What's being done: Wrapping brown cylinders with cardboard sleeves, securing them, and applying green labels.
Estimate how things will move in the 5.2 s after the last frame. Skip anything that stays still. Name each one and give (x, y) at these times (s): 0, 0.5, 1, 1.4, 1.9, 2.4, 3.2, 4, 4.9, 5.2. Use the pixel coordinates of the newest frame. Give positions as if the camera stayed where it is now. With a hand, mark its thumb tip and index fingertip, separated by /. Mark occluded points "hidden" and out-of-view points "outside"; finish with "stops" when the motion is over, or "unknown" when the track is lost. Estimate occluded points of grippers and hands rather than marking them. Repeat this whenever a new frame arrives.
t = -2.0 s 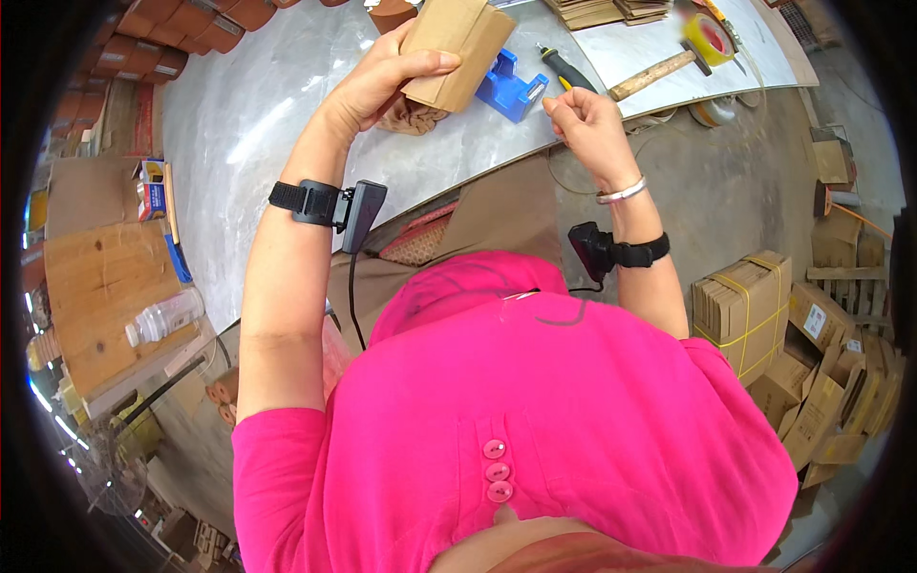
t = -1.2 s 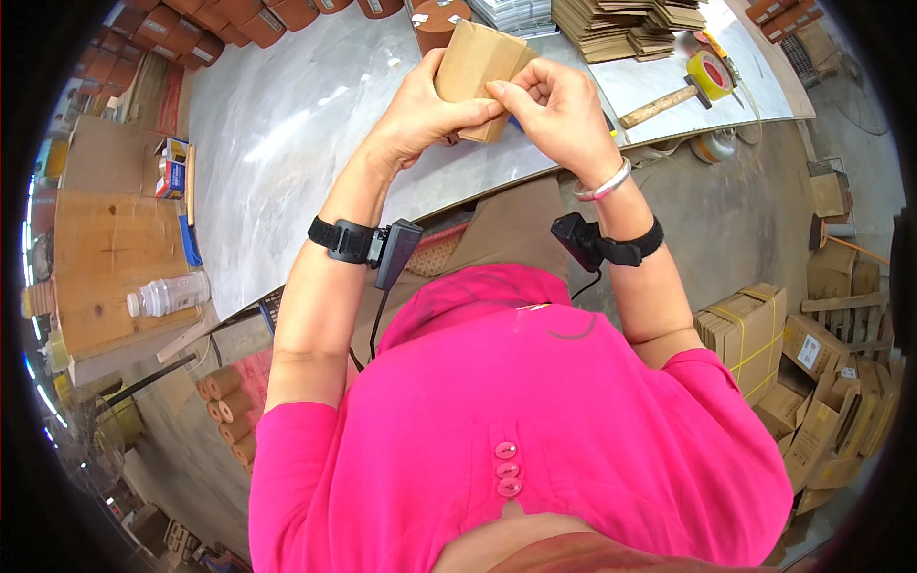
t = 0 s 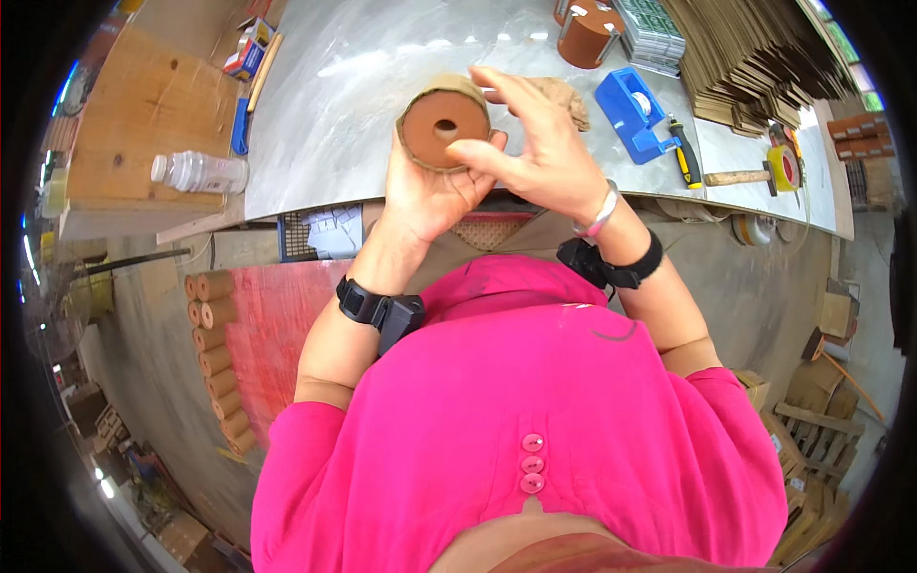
cardboard-wrapped brown cylinder: (444, 126) (431, 117) (425, 113) (395, 139) (239, 341) (235, 352) (221, 340) stops
left hand: (399, 112)/(464, 98) (395, 98)/(398, 106) (418, 98)/(412, 93) (424, 167)/(379, 110) (260, 322)/(250, 331) (246, 332)/(250, 361) (261, 321)/(260, 324) (401, 407)/(407, 394) (387, 393)/(394, 380) (383, 390)/(391, 377)
right hand: (462, 148)/(479, 70) (447, 101)/(449, 75) (440, 129)/(457, 76) (425, 170)/(427, 120) (354, 186)/(339, 153) (370, 177)/(363, 159) (367, 183)/(362, 166) (354, 190)/(353, 190) stops

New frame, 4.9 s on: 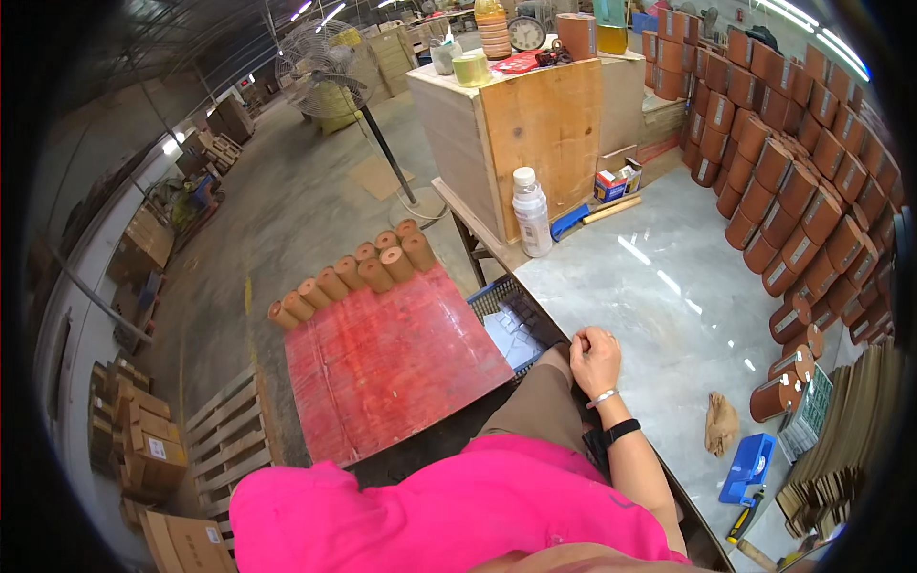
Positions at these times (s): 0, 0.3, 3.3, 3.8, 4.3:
brown cylinder with metal strips: (772, 398) (772, 398) (755, 385) (672, 363) (666, 362)
crumpled tan rag: (721, 424) (721, 424) (721, 424) (721, 424) (683, 342)
left hand: (431, 453)/(442, 453) (432, 449)/(443, 450) (744, 408)/(754, 359) (658, 392)/(677, 335) (666, 395)/(680, 339)

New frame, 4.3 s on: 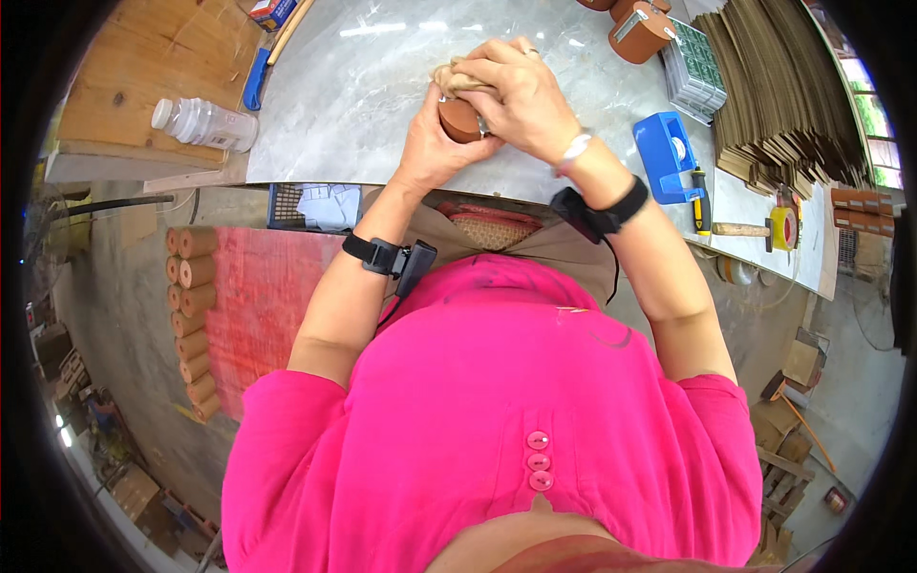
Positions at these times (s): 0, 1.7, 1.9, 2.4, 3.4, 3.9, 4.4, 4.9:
brown cylinder with metal strips: (464, 113) (469, 89) (470, 114) (468, 146) (461, 129) (455, 125) (456, 126) (463, 121)
crumpled tan rag: (464, 80) (464, 142) (471, 120) (487, 83) (513, 125) (452, 174) (594, 136) (594, 136)
left hand: (500, 140)/(465, 75) (410, 67)/(472, 76) (421, 72)/(490, 86) (420, 90)/(486, 99) (426, 99)/(465, 96) (417, 100)/(463, 94) (432, 97)/(459, 90) (406, 91)/(456, 79)
right hand: (481, 84)/(469, 67) (489, 170)/(472, 151) (486, 156)/(482, 138) (481, 106)/(485, 85) (507, 137)/(511, 115) (472, 182)/(464, 158) (507, 148)/(543, 93) (461, 170)/(498, 97)

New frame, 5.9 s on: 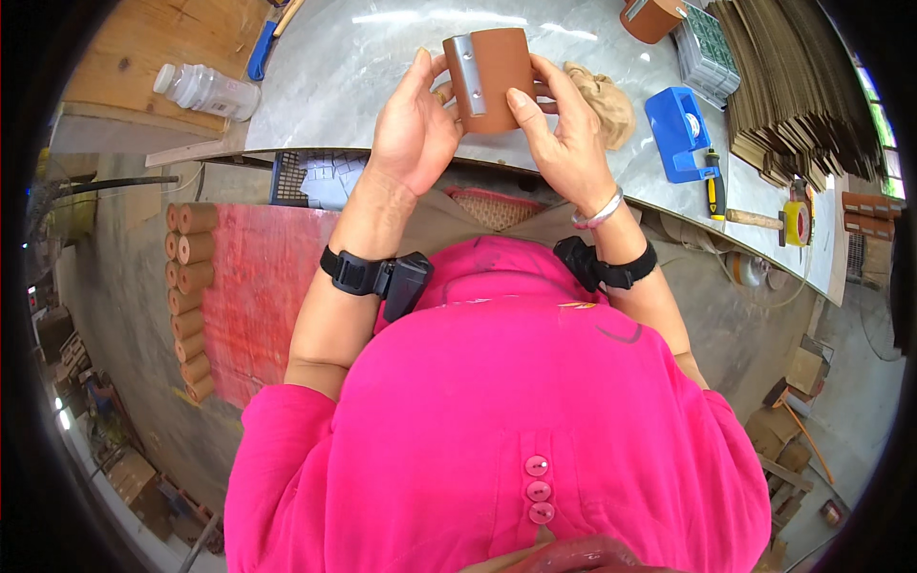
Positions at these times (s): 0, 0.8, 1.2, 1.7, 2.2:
brown cylinder with metal strips: (490, 82) (519, 82) (508, 83) (473, 78) (485, 69)
left hand: (418, 51)/(466, 52) (478, 64)/(512, 65) (506, 119)/(497, 55) (479, 111)/(455, 56) (490, 107)/(460, 50)
right hand: (507, 100)/(528, 61) (531, 105)/(529, 66) (501, 135)/(533, 66) (787, 86)/(811, 81) (716, 96)/(728, 85)

